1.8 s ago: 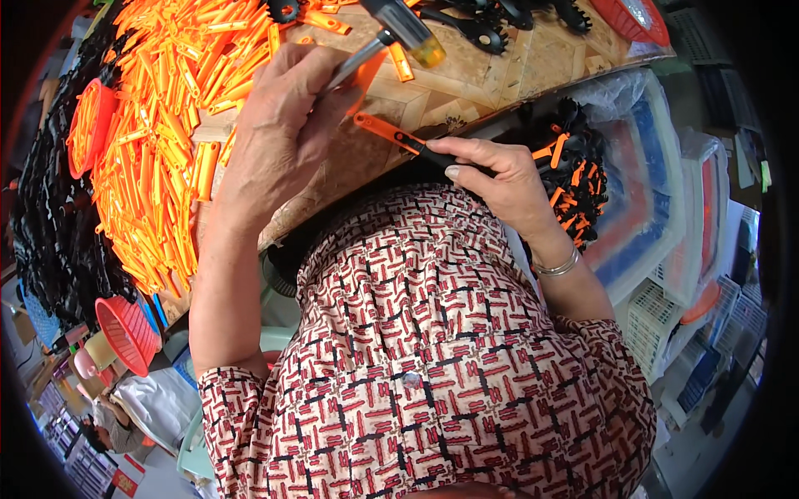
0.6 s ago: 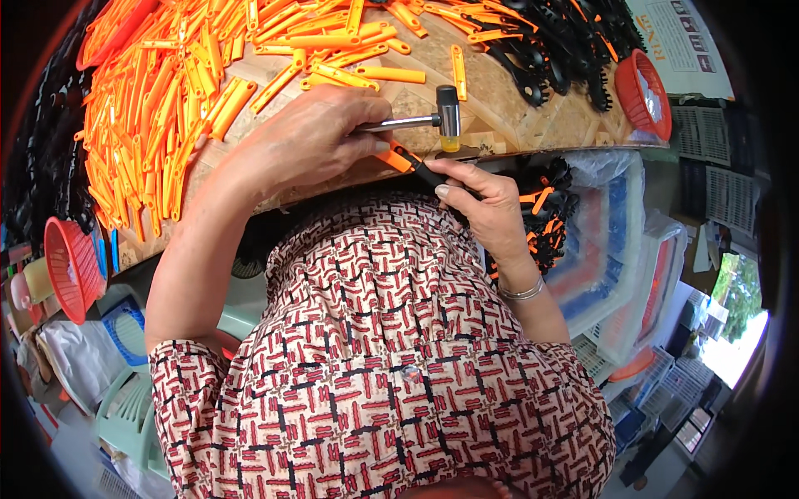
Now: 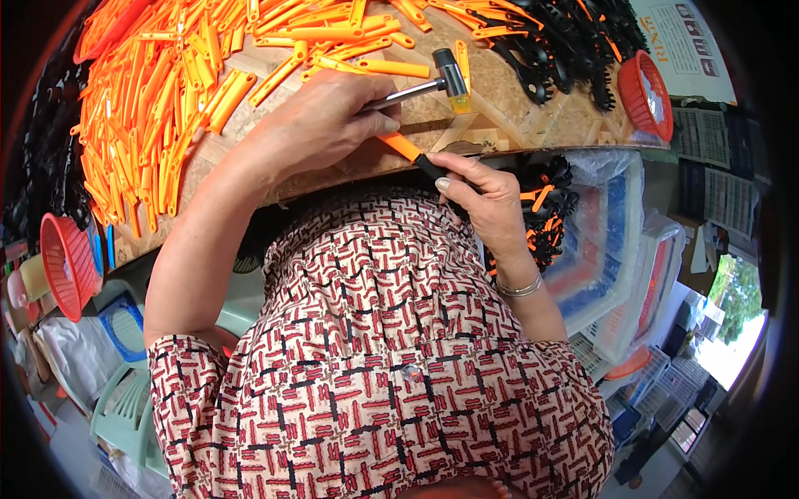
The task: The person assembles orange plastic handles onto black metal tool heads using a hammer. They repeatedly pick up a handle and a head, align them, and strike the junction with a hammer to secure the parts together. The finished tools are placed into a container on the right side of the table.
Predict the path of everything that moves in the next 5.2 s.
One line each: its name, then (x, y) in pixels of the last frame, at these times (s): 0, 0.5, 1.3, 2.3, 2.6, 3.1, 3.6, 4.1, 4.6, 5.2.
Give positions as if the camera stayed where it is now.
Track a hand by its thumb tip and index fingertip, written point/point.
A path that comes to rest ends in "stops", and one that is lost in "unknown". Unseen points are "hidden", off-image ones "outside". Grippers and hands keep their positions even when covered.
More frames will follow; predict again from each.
small mallet with yellow and black head: (418, 91) (438, 111) (396, 97) (363, 33) (434, 54) outside outside (417, 83) (453, 129) (465, 138)
orange plastic handle half: (398, 143) (403, 144) (411, 129) hidden hidden hidden hidden hidden hidden hidden
black utensil with orange handle: hidden hidden hidden hidden (503, 17) (527, 8) (433, 100) (436, 161) stops
orange plastic handle half: hidden hidden hidden hidden hidden (341, 6) (333, 35) (381, 136) (420, 155) (425, 156)
left hand: (393, 126)/(383, 115) (403, 125)/(404, 106) (339, 156)/(377, 99) (355, 77)/(343, 68) (416, 72)/(404, 62) (378, 7)/(374, 1) (321, 14)/(315, 1) (398, 135)/(404, 107) (413, 155)/(441, 119) (423, 145)/(450, 125)
right hand: (439, 185)/(430, 155) (438, 185)/(423, 152) (437, 186)/(438, 158) (518, 62)/(518, 51) (514, 17)/(515, 10) outside (420, 112)/(417, 91) (432, 172)/(440, 155) (431, 168)/(428, 149) (433, 171)/(433, 146)

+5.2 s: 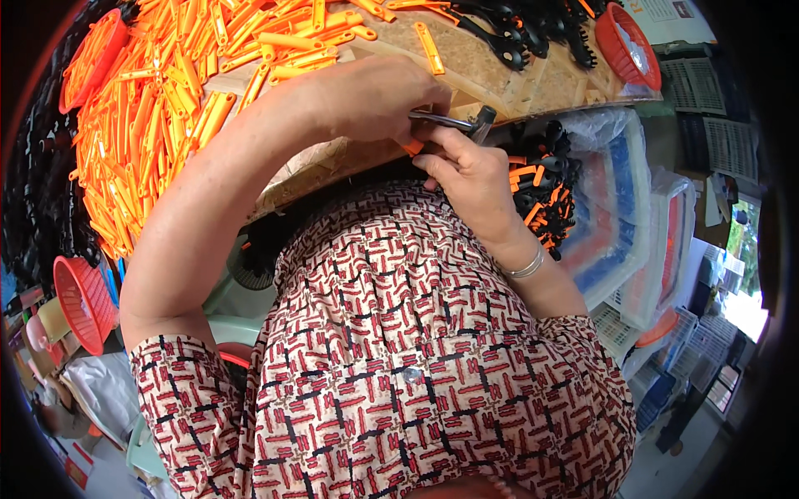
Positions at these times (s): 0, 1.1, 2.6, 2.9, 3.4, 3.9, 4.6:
small mallet with yellow and black head: (447, 121) (363, 110) (359, 125) (304, 110) (331, 120) (346, 118) (222, 111)
black utensil with orange handle: (422, 152) (419, 144) (439, 152) hidden hidden hidden hidden
orange plastic handle half: (411, 146) (401, 120) (415, 129) hidden hidden hidden hidden
left hand: (406, 136)/(431, 111) (332, 145)/(343, 116) (319, 155)/(331, 122) (282, 139)/(283, 116) (309, 149)/(307, 125) (312, 152)/(316, 125) (225, 153)/(223, 118)
right hand: (421, 160)/(417, 135) (410, 137)/(424, 132) (437, 150)/(445, 141) (564, 95)/(572, 68) outside outside (422, 18)/(449, 13)

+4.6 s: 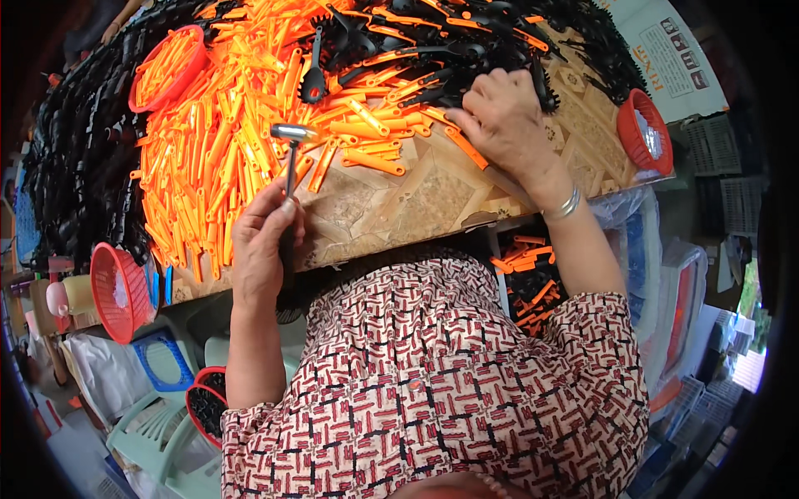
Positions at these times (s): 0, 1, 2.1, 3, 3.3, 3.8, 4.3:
small mallet with yellow and black head: (292, 168) (394, 131) (400, 152) (385, 213) (399, 195) (391, 188) (358, 146)
black utensil with orange handle: hidden (439, 112) (432, 234) (431, 232) (433, 231) (489, 235) hidden
orange plastic handle half: hidden (379, 148) (417, 201) (416, 201) (419, 204) (467, 214) hidden
left hand: (290, 203)/(291, 174) (366, 151)/(366, 143) (417, 185)/(408, 183) (354, 232)/(375, 205) (362, 228)/(385, 192) (367, 214)/(381, 190) (344, 170)/(353, 152)
right hand: (455, 117)/(476, 113) (460, 121)/(459, 114) (432, 235)/(426, 211) (430, 221)/(437, 214) (431, 221)/(440, 214) (488, 234)/(492, 227) (449, 106)/(460, 99)

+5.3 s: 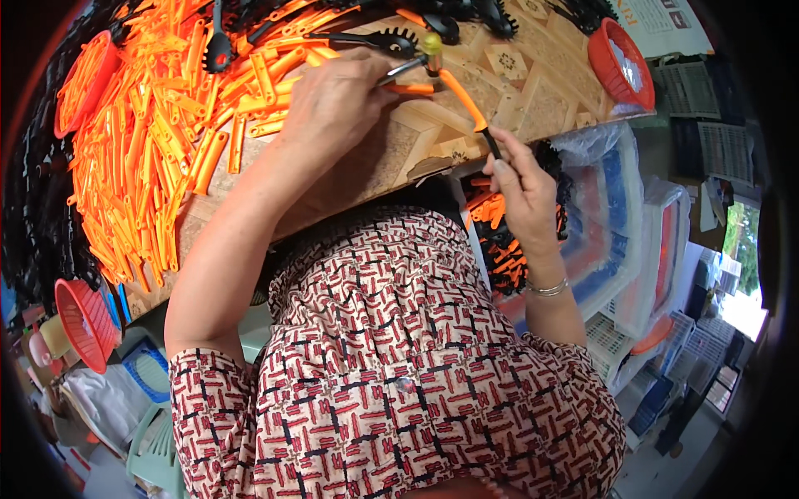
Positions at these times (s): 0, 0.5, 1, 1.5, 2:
small mallet with yellow and black head: (402, 69) (402, 117) (421, 118) (417, 120) (417, 111)
black utensil with orange handle: (483, 128) (435, 159) (438, 161) (433, 159) (434, 155)
orange plastic handle half: (409, 89) (405, 149) (415, 149) stops
left hand: (393, 90)/(390, 71) (388, 149)/(385, 143) (400, 135)/(395, 123) stops
right hand: (494, 164)/(492, 133) (451, 183)/(442, 160) (451, 184)/(442, 157) (452, 183)/(434, 152) (454, 180)/(436, 148)

